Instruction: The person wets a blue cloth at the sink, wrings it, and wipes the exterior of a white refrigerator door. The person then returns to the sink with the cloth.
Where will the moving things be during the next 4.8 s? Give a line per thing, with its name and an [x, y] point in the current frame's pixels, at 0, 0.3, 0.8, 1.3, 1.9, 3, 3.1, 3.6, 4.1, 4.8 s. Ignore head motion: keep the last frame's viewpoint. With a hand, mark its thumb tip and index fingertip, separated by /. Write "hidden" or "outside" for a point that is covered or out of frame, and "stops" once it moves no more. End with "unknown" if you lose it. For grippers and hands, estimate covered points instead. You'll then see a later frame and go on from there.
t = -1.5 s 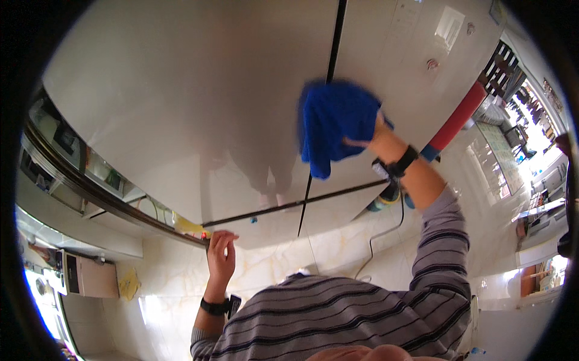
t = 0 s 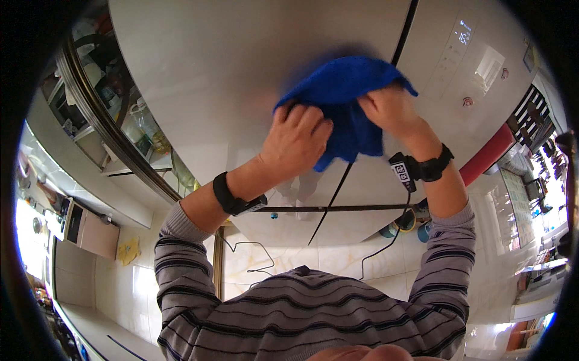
blue cloth: [344, 99] [325, 88] [342, 69] [310, 45] [222, 54] [248, 115] [252, 117] [331, 108] [379, 113] [307, 121]
left hand: [324, 137]/[331, 125] [318, 94]/[311, 65] [339, 51]/[348, 22] [309, 18]/outside [214, 32]/[201, 5] [245, 127]/[236, 106] [255, 128]/[247, 108] [329, 125]/[323, 110] [373, 131]/[374, 114] [298, 135]/[297, 122]
right hand: [351, 105]/[347, 88] [334, 91]/[353, 65] [348, 47]/[364, 23] [314, 16]/outside [219, 24]/outside [243, 126]/[235, 109] [253, 126]/[246, 108] [329, 121]/[332, 94] [373, 125]/[383, 112] [302, 136]/[307, 117]

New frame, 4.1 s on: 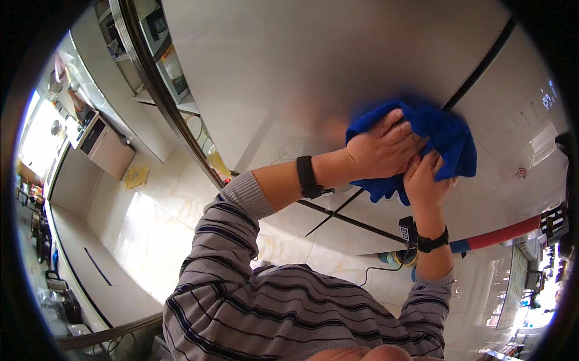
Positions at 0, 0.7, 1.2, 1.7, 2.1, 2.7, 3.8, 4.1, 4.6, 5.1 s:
blue cloth: [423, 140] [342, 118] [253, 100] [230, 115] [284, 147] [353, 179] [317, 161] [316, 179] [316, 173] [351, 147]
left hand: [409, 157]/[417, 139] [327, 129]/[331, 114] [251, 111]/[246, 86] [237, 128]/[224, 105] [281, 161]/[280, 144] [346, 184]/[353, 175] [308, 169]/[314, 157] [305, 181]/[315, 176] [306, 177]/[316, 170] [339, 156]/[348, 144]
right hand: [412, 151]/[428, 141] [330, 132]/[343, 114] [240, 108]/[239, 86] [227, 130]/[223, 115] [281, 158]/[277, 144] [352, 184]/[355, 172] [317, 174]/[315, 154] [319, 188]/[322, 172] [317, 183]/[322, 169] [341, 160]/[351, 141]

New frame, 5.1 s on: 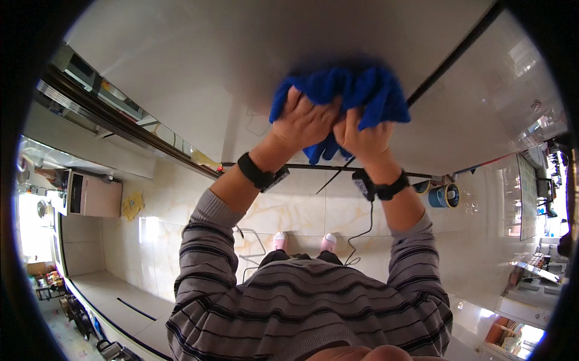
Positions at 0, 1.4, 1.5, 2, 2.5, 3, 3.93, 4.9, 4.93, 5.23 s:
blue cloth: [344, 99] [341, 159] [341, 160] [321, 155] [253, 151] [229, 155] [337, 164] [426, 92] [431, 87] [457, 56]
left hand: [333, 113]/[339, 96] [335, 162]/[338, 156] [333, 163]/[337, 157] [314, 161]/[320, 155] [254, 153]/[254, 145] [242, 155]/[235, 145] [335, 165]/[341, 158] [426, 102]/[427, 79] [430, 96]/[430, 72] [461, 65]/[452, 39]
right hand: [337, 116]/[341, 92] [339, 164]/[336, 157] [338, 164]/[336, 158] [317, 160]/[318, 154] [259, 159]/[249, 147] [238, 165]/[227, 155] [350, 173]/[342, 162] [424, 114]/[436, 89] [429, 109]/[441, 83] [449, 78]/[466, 48]

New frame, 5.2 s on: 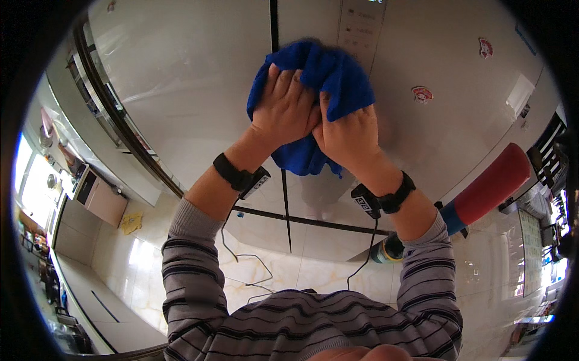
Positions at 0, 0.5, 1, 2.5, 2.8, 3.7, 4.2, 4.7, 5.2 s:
blue cloth: [317, 95] [327, 65] [406, 70] [455, 158] [424, 189] [410, 148] [360, 126] [337, 167] [397, 191]
left hand: [322, 102]/[311, 82] [333, 62]/[321, 32] [413, 48]/[399, 8] [462, 167]/[467, 152] [426, 193]/[431, 181] [407, 163]/[410, 148] [358, 142]/[351, 126] [346, 177]/[340, 153] [397, 203]/[405, 187]
right hand: [316, 118]/[320, 84] [326, 82]/[331, 43] [420, 66]/[437, 28] [446, 174]/[468, 157] [415, 203]/[433, 191] [393, 171]/[410, 146] [350, 158]/[354, 127] [337, 182]/[334, 167] [392, 202]/[392, 188]

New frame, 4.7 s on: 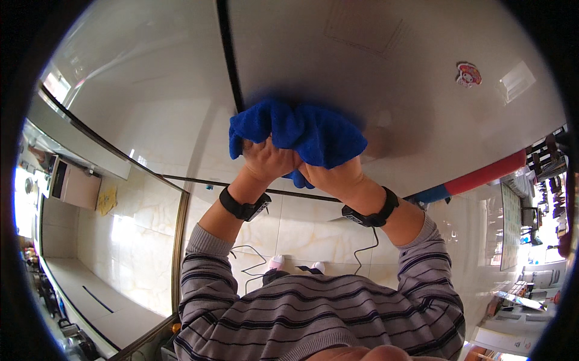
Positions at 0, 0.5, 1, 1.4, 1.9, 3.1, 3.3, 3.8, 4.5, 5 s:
blue cloth: [299, 135] [375, 163] [405, 172] [393, 186] [383, 189] [292, 192] [296, 194] [312, 196] [340, 202] [332, 209]
left hand: [311, 146]/[302, 118] [375, 176]/[386, 158] [399, 182]/[410, 169] [390, 197]/[399, 191] [369, 194]/[380, 191] [284, 188]/[284, 178] [291, 190]/[290, 182] [304, 196]/[304, 187] [324, 205]/[332, 202] [319, 212]/[324, 203]
right hand: [298, 155]/[293, 137] [368, 175]/[370, 160] [394, 185]/[401, 172] [391, 198]/[395, 184] [370, 200]/[383, 186] [289, 191]/[288, 183] [300, 188]/[300, 178] [316, 197]/[314, 186] [346, 206]/[342, 194] [336, 218]/[336, 209]

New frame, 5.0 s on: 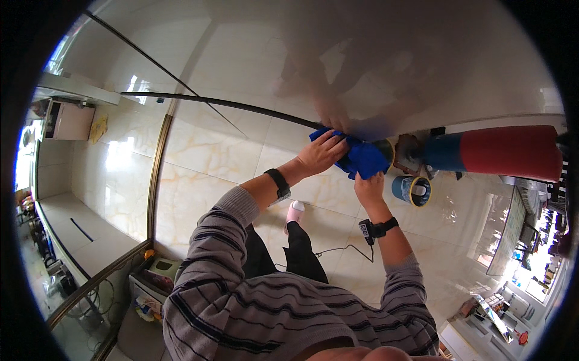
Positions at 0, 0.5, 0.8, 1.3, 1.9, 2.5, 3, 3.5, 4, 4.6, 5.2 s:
blue cloth: [356, 155] [311, 136] [287, 125] [237, 113] [203, 104] [176, 103] [167, 102] [158, 105] [208, 119] [242, 204] [279, 286]
left hand: [339, 155]/[348, 146] [293, 136]/[301, 124] [269, 126]/[277, 116] [223, 116]/[226, 106] [188, 106]/[192, 94] [166, 110]/[170, 96] [157, 110]/[158, 97] [152, 114]/[149, 101] [202, 132]/[205, 119] [214, 206]/[224, 196] [164, 289]/[166, 284]
right hand: [359, 168]/[361, 158] [315, 153]/[315, 137] [297, 139]/[296, 118] [242, 121]/[238, 108] [212, 111]/[207, 97] [184, 112]/[178, 97] [175, 109]/[168, 97] [161, 118]/[155, 106] [206, 135]/[201, 122] [256, 211]/[240, 194] [286, 295]/[283, 279]

